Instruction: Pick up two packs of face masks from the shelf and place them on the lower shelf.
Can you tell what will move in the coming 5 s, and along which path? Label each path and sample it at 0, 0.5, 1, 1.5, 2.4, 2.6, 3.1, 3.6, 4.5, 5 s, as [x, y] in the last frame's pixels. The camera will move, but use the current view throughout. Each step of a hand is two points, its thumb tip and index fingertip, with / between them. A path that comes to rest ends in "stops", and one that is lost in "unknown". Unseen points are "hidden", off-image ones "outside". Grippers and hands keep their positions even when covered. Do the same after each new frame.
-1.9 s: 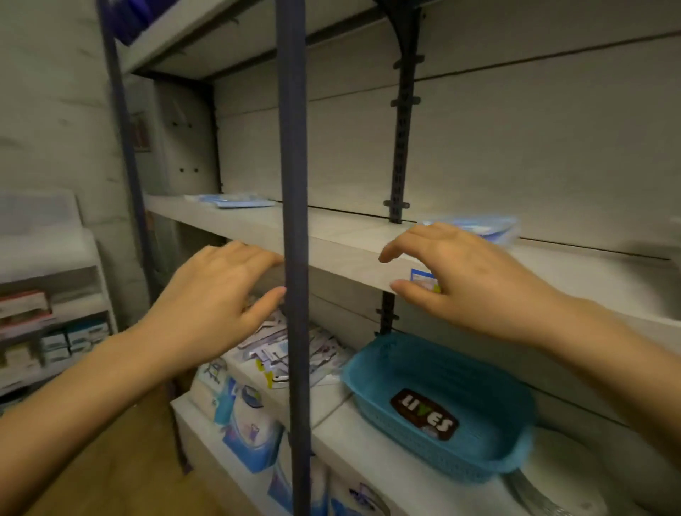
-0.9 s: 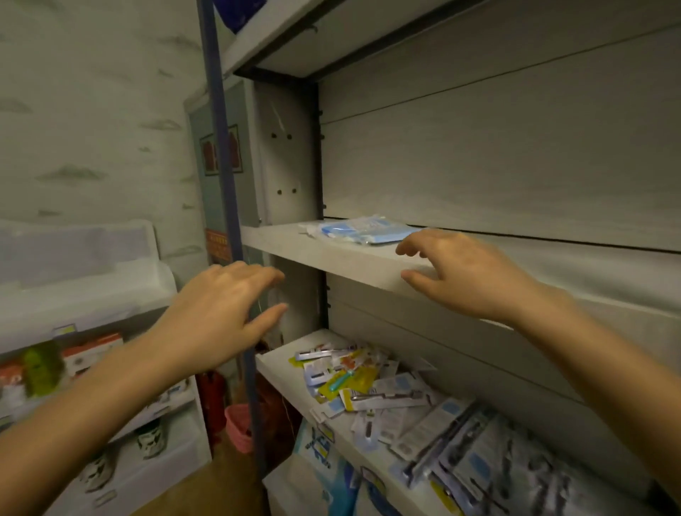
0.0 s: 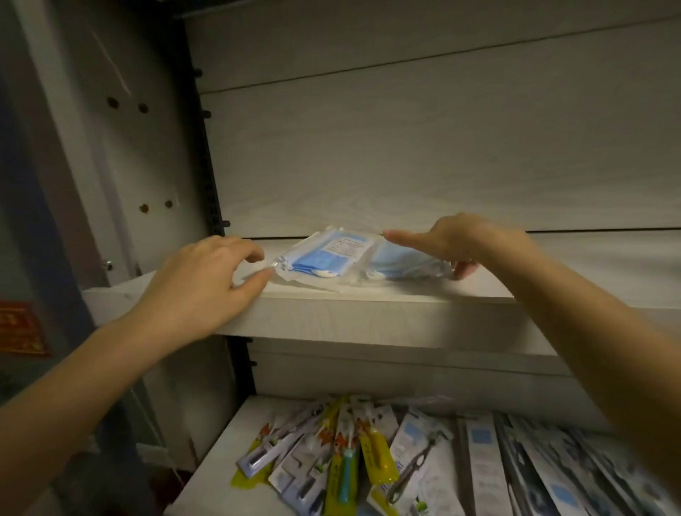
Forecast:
blue face mask pack in white-edged pouch with label: [328, 256] [328, 256] [336, 246] [381, 205] hidden hidden hidden outside hidden outside
blue face mask pack in clear plastic wrap: [406, 262] [416, 257] [462, 244] [552, 228] hidden hidden hidden outside outside outside
left hand: [279, 266]/[268, 252] [297, 237]/[257, 264] [321, 264]/[313, 262] [376, 240]/[381, 206] unknown
right hand: [382, 232]/[429, 253] [402, 258]/[434, 251] [453, 249]/[474, 246] [556, 242]/[575, 228] unknown

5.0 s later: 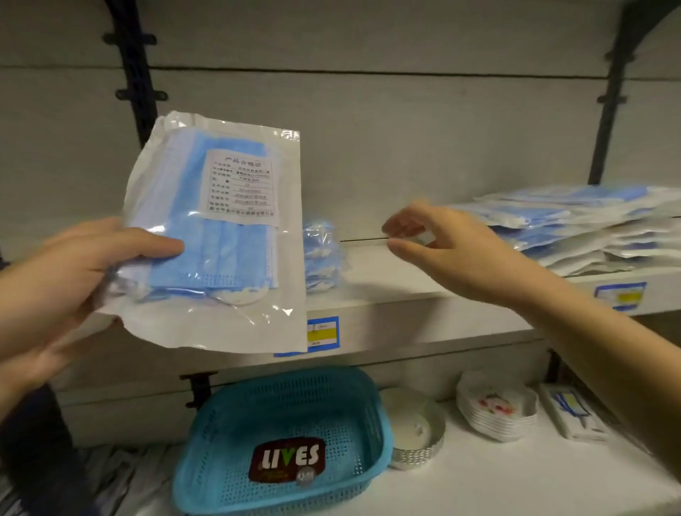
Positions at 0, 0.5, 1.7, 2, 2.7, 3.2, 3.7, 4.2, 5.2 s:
blue face mask pack in white-edged pouch with label: [305, 212] [398, 197] [502, 200] [507, 198] stops
right hand: [384, 237]/[376, 225] [671, 303]/[607, 287] outside/[668, 263] outside [643, 185]/[632, 216] [643, 171]/[602, 208] [632, 169]/[605, 210] outside/[656, 161] [364, 221]/[361, 228]

